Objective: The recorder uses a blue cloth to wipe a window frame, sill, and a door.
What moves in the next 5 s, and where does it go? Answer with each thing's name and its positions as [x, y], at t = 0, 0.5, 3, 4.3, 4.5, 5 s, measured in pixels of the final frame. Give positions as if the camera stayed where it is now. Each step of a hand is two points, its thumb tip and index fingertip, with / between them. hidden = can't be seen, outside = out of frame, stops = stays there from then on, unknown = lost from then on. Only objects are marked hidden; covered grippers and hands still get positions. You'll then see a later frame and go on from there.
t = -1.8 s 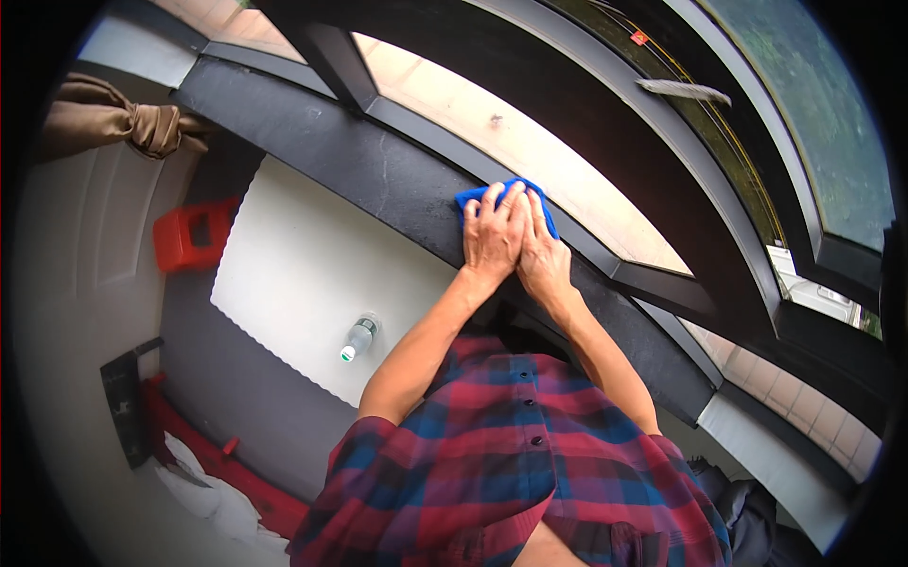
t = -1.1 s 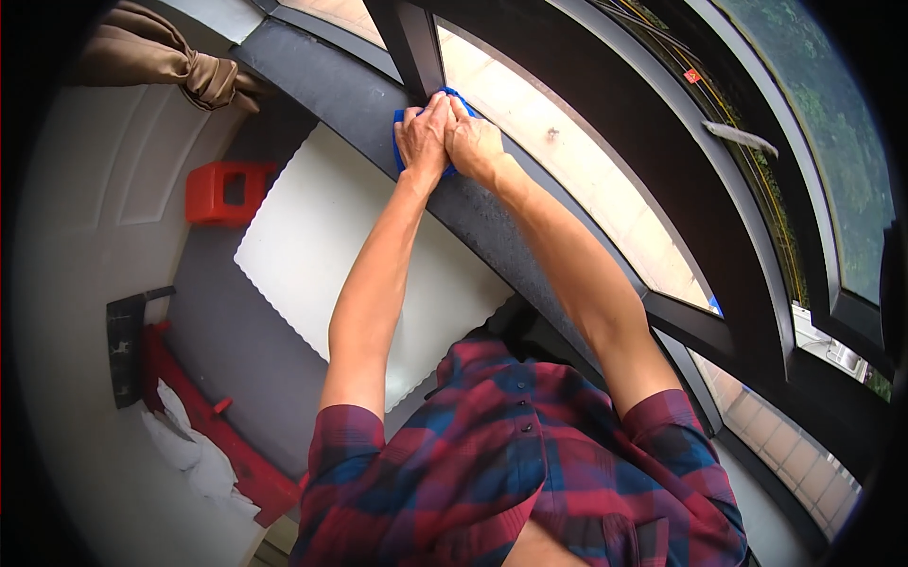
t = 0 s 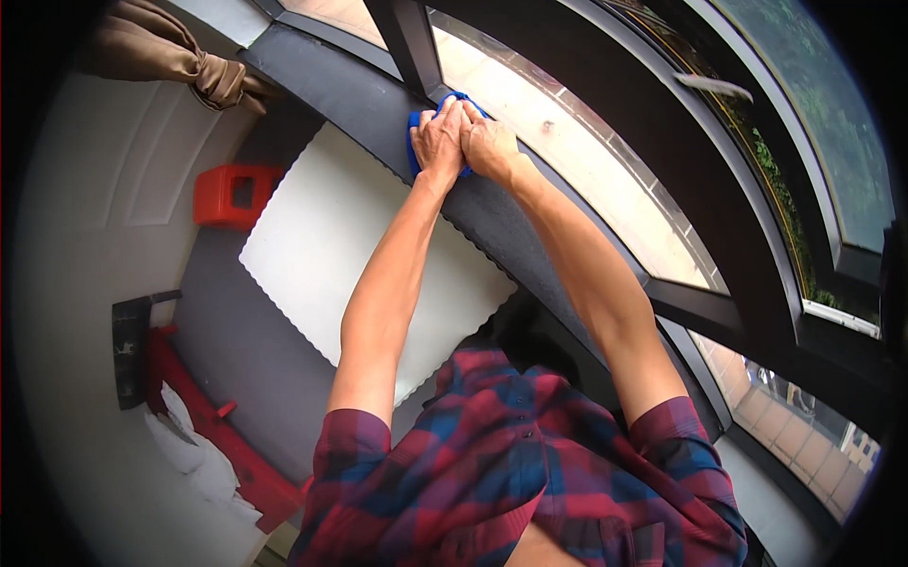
blue cloth: [445, 128] [521, 194] [587, 170] [571, 241] [574, 244] [568, 251]
clear plastic water bottle: [377, 318] [377, 318] [336, 369] [326, 338] [332, 322] [334, 330]
left hand: [463, 119]/[457, 108] [560, 192]/[553, 177] [326, 364]/[311, 361] [307, 333]/[294, 328] [313, 317]/[298, 312] [331, 337]/[304, 336]
right hand: [462, 136]/[461, 109] [559, 208]/[556, 173] [604, 175]/[597, 151] [607, 258]/[606, 223] [611, 262]/[608, 227] [576, 257]/[592, 223]

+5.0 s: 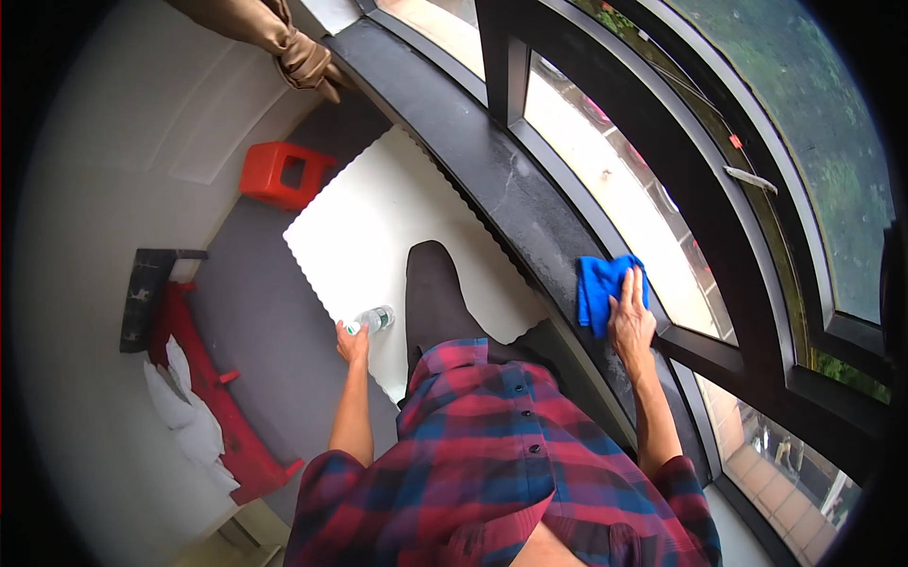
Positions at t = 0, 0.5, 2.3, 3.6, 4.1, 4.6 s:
blue cloth: [607, 291] [537, 186] [538, 124] [633, 294] [532, 150] [506, 146]
left hand: [367, 327]/[339, 321] [485, 223]/[487, 208] [538, 181]/[538, 179] [639, 318]/[652, 304] [537, 162]/[541, 141] [508, 155]/[506, 135]
right hand: [613, 298]/[633, 270] [544, 192]/[563, 164] [568, 122]/[566, 102] [621, 313]/[657, 302] [532, 176]/[544, 142] [507, 161]/[507, 137]

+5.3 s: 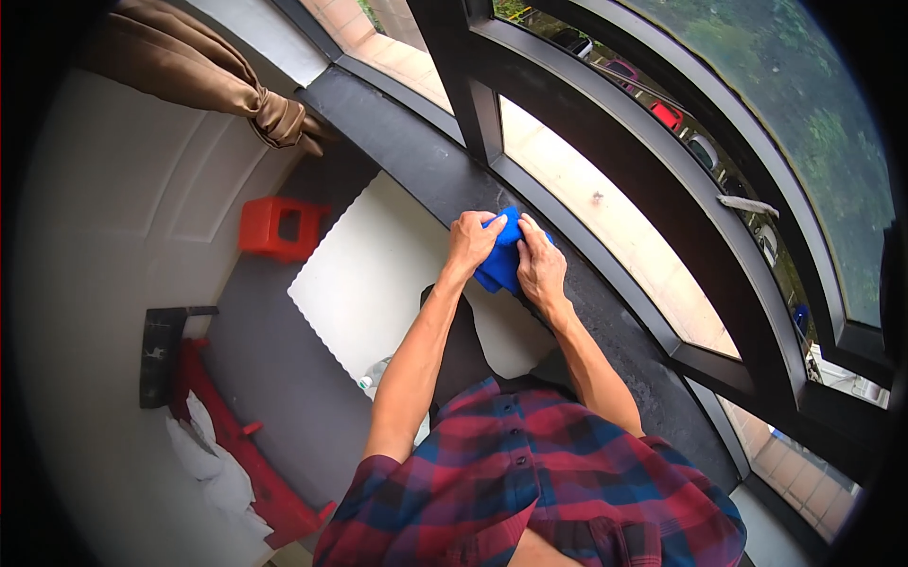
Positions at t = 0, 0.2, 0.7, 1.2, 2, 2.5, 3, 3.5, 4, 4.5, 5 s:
blue cloth: [502, 252] [499, 201] [460, 106] [474, 101] [484, 118] [487, 129] [485, 117] [483, 168] [482, 212] [487, 189] [491, 172]
left hand: [506, 215]/[500, 224] [500, 177]/[491, 175] [468, 100]/[455, 100] [478, 83]/[461, 82] [478, 111]/[466, 110] [480, 121]/[467, 127] [476, 91]/[454, 90] [478, 151]/[456, 153] [482, 187]/[470, 188] [486, 165]/[465, 165] [486, 155]/[470, 162]
right hand: [517, 245]/[515, 221] [493, 213]/[506, 179] [432, 136]/[474, 90] [452, 116]/[481, 76] [454, 144]/[496, 104] [458, 153]/[498, 113] [446, 130]/[476, 98] [459, 176]/[480, 158] [472, 216]/[491, 189] [454, 183]/[489, 166] [465, 176]/[489, 156]

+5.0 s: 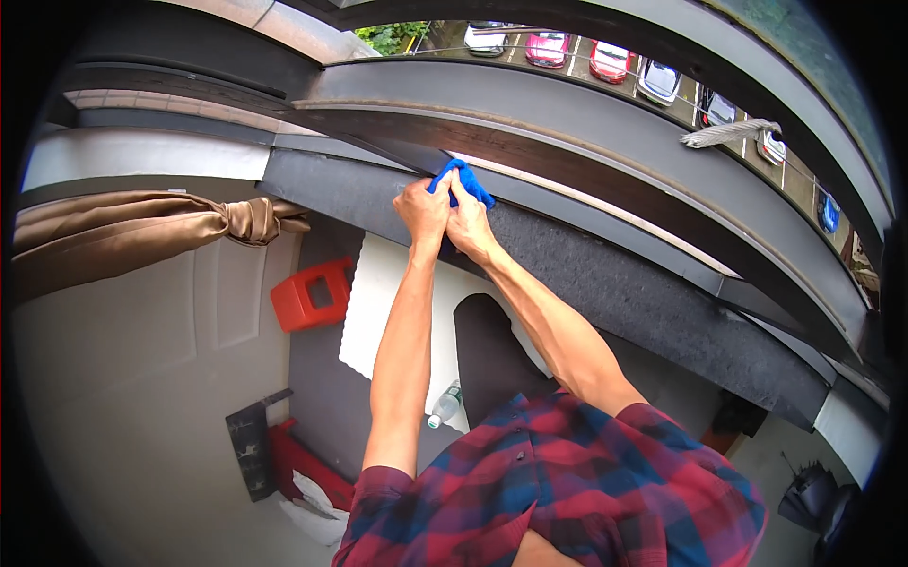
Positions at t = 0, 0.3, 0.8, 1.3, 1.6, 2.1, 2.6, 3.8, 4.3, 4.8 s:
blue cloth: [461, 184] [421, 155] [398, 282] [579, 257] [689, 282] [719, 284] [717, 280] [773, 373] [533, 544] outside
left hand: [447, 172]/[437, 185] [395, 138]/[379, 150] [372, 257]/[384, 258] [605, 273]/[588, 278] [717, 293]/[717, 277] [731, 311]/[743, 287] [729, 303]/[740, 281] [773, 375]/[762, 364] [525, 551]/[509, 541] outside
right hand: [437, 201]/[453, 168] [393, 176]/[405, 132] [420, 286]/[399, 241] [675, 328]/[675, 314] [718, 334]/[720, 324] [701, 334]/[714, 328] [708, 326]/[718, 317] [696, 292]/[691, 275] [580, 411]/[574, 399] [476, 562]/[478, 556]

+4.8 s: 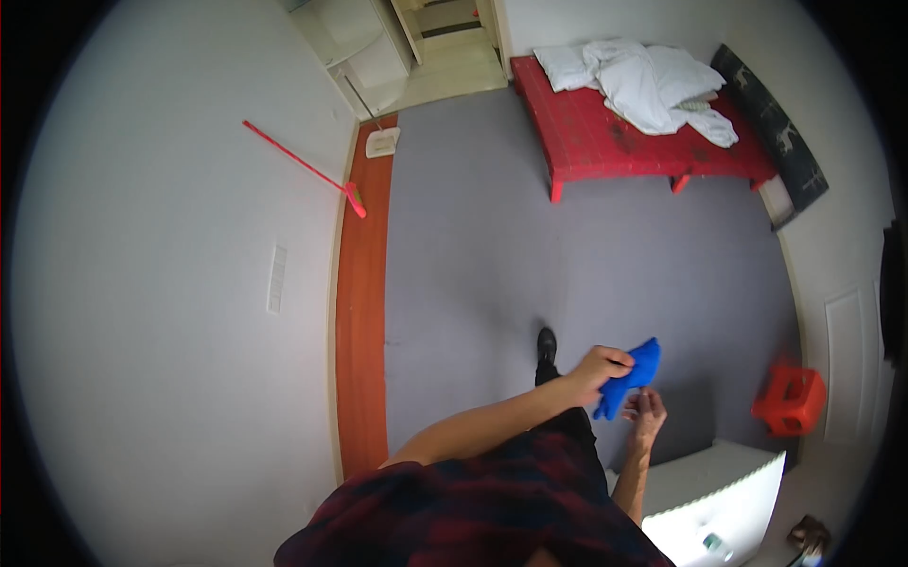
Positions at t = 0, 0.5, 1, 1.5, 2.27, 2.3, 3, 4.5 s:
blue cloth: [630, 374] [440, 234] [467, 89] [480, 29] outside outside outside outside
left hand: [629, 370]/[634, 364] [443, 228]/[433, 226] [468, 92]/[464, 92] [488, 29]/[489, 26] [455, 1]/outside outside outside outside
right hand: [644, 392]/[638, 389] [542, 184]/[540, 187] [498, 79]/[499, 87] [495, 29]/[483, 32] outside outside outside outside

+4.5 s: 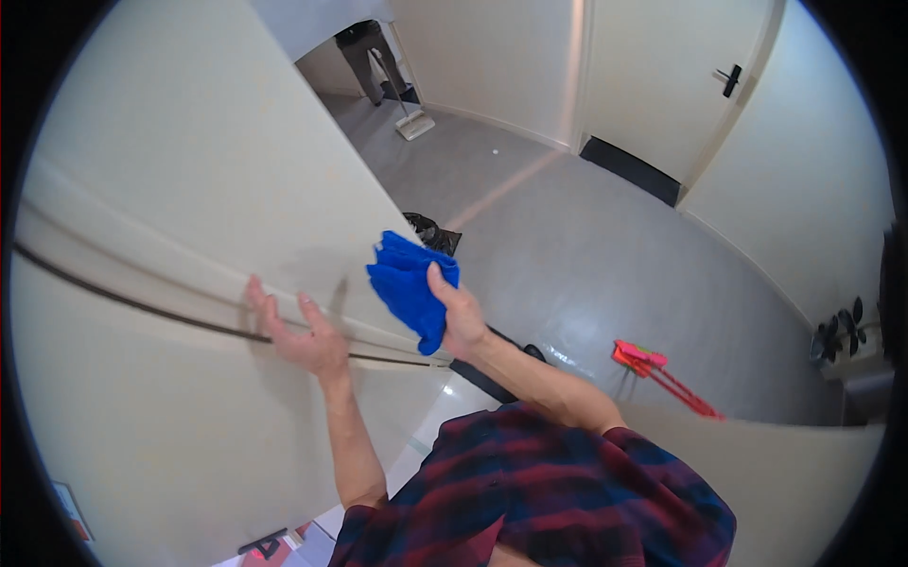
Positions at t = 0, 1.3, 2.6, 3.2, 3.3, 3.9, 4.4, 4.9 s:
blue cloth: [411, 286] [390, 406] [391, 382] [339, 293] [323, 287] [285, 256] [336, 286] [205, 279]
left hand: [297, 298]/[272, 288] [350, 443]/[355, 406] [352, 434]/[355, 417] [313, 338]/[287, 337] [299, 339]/[272, 337] [298, 332]/[275, 332] [299, 338]/[276, 336] [290, 386]/[264, 381]
right hand: [432, 263]/[399, 256] [379, 371]/[364, 397] [387, 357]/[375, 385] [352, 319]/[325, 316] [333, 316]/[311, 311] [286, 300]/[264, 285] [344, 311]/[321, 309] [212, 319]/[176, 310]

